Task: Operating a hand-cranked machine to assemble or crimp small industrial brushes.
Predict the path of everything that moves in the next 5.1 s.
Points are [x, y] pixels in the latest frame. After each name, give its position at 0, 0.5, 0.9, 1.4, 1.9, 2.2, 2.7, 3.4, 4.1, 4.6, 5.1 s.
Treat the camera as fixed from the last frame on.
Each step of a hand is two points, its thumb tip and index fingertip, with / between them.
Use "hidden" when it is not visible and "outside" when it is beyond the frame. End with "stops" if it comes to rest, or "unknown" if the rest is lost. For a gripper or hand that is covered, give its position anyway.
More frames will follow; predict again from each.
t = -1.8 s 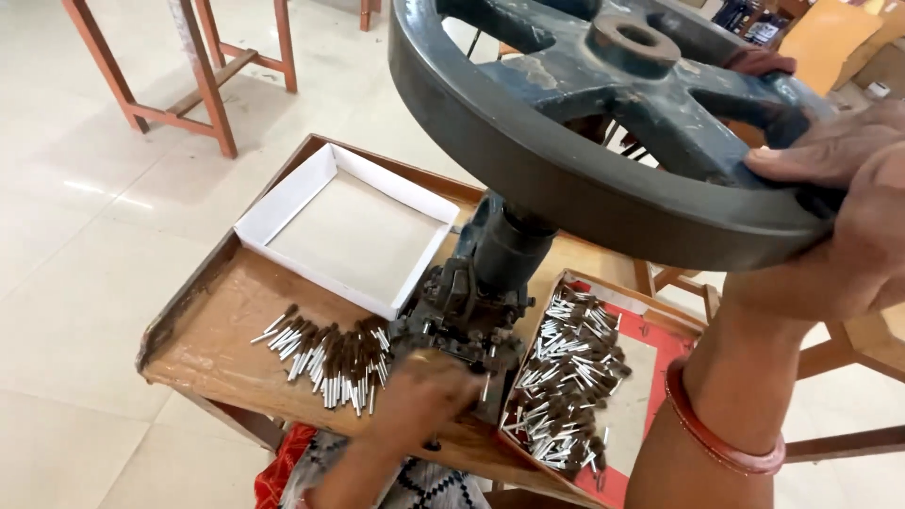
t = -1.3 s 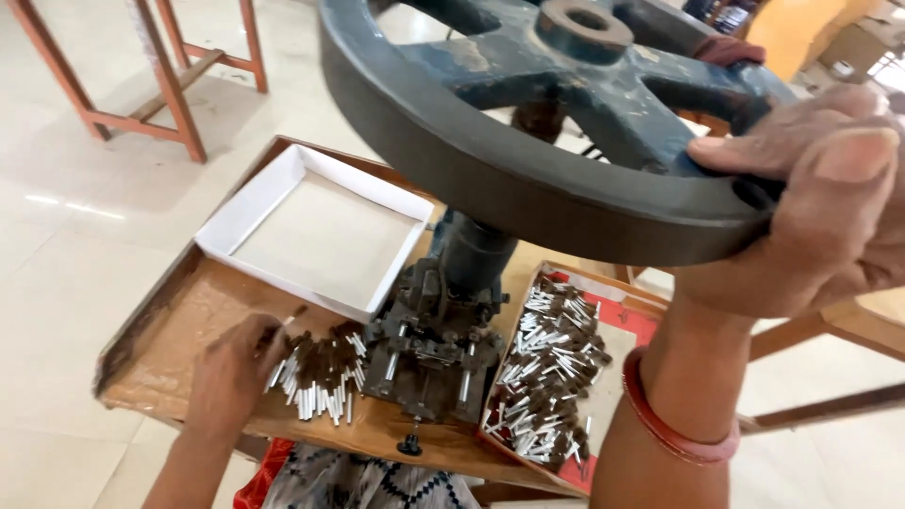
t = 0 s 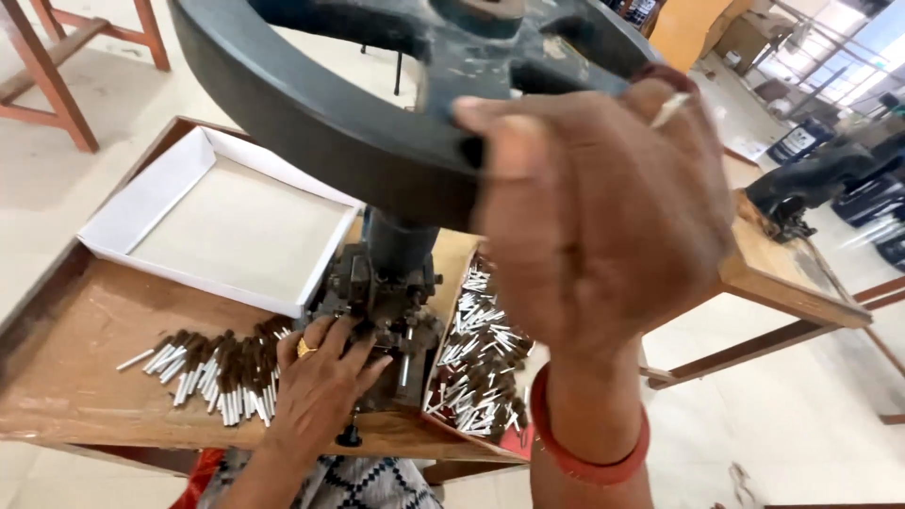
large blue metal press handwheel: [467, 35] [426, 25] [493, 32] [467, 18] [455, 58] [440, 55] [469, 46] [460, 32] [477, 11] outside [476, 18]
small brown brush with metal stem: [144, 355] [144, 355] [154, 351] [378, 347] [389, 373] [397, 385] [411, 379] [386, 336] [389, 333] hidden hidden
left hand: [385, 361]/[373, 336] [429, 407]/[426, 383] [140, 360]/[131, 360] [371, 353]/[363, 349] [358, 374]/[351, 359] [380, 384]/[362, 367] [372, 386]/[369, 377] [368, 346]/[360, 341] [385, 381]/[374, 347] [388, 353]/[385, 338] [214, 355]/[207, 360]
right hand: [521, 104]/[501, 138] [703, 94]/[612, 121] [704, 104]/[639, 117] [763, 114]/[676, 103] [663, 136]/[706, 88] [762, 86]/[653, 112] [731, 103]/[624, 132] [726, 117]/[630, 136] [657, 105]/[584, 155] [683, 104]/[585, 145] [695, 119]/[600, 140]

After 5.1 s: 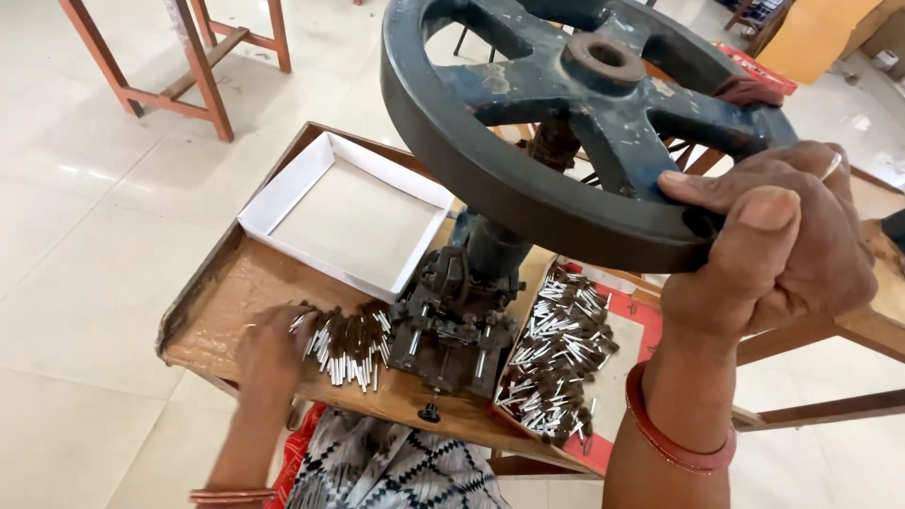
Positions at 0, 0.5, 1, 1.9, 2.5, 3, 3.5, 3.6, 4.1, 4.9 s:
large blue metal press handwheel: [594, 93] [591, 99] [582, 103] [578, 119] [583, 93] [585, 94] [587, 90] [593, 89] [616, 111] [593, 81]
small brown brush with metal stem: hidden [285, 303] [451, 333] hidden hidden hidden hidden hidden hidden hidden
small brown brush with metal stem: hidden hidden hidden hidden hidden [405, 340] [465, 332] [465, 332] hidden hidden
left hand: [320, 321]/[313, 324] [272, 324]/[265, 315] [442, 335]/[433, 330] [456, 347]/[457, 323] [359, 340]/[345, 345] [389, 347]/[389, 340] [459, 369]/[447, 323] [456, 374]/[449, 330] [456, 352]/[449, 335] [379, 333]/[365, 344]
right hand: [763, 190]/[683, 190] [822, 181]/[720, 186] [812, 178]/[714, 185] [495, 150]/[516, 182] [758, 189]/[708, 179] [840, 168]/[745, 175] [837, 153]/[731, 172] [839, 155]/[735, 168] [596, 151]/[583, 201] [798, 158]/[713, 187]

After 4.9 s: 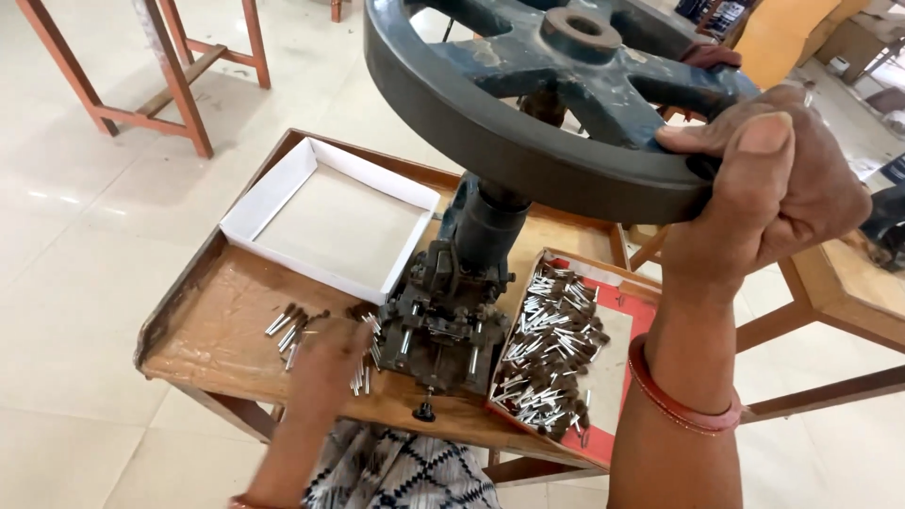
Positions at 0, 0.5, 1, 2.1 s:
small brown brush with metal stem: hidden [352, 320] [459, 330] hidden
left hand: [379, 334]/[365, 346] [336, 340]/[334, 329] [451, 342]/[440, 326] [448, 349]/[451, 329]
right hand: [774, 119]/[696, 159] [793, 121]/[706, 142] [803, 116]/[705, 140] [746, 129]/[664, 156]

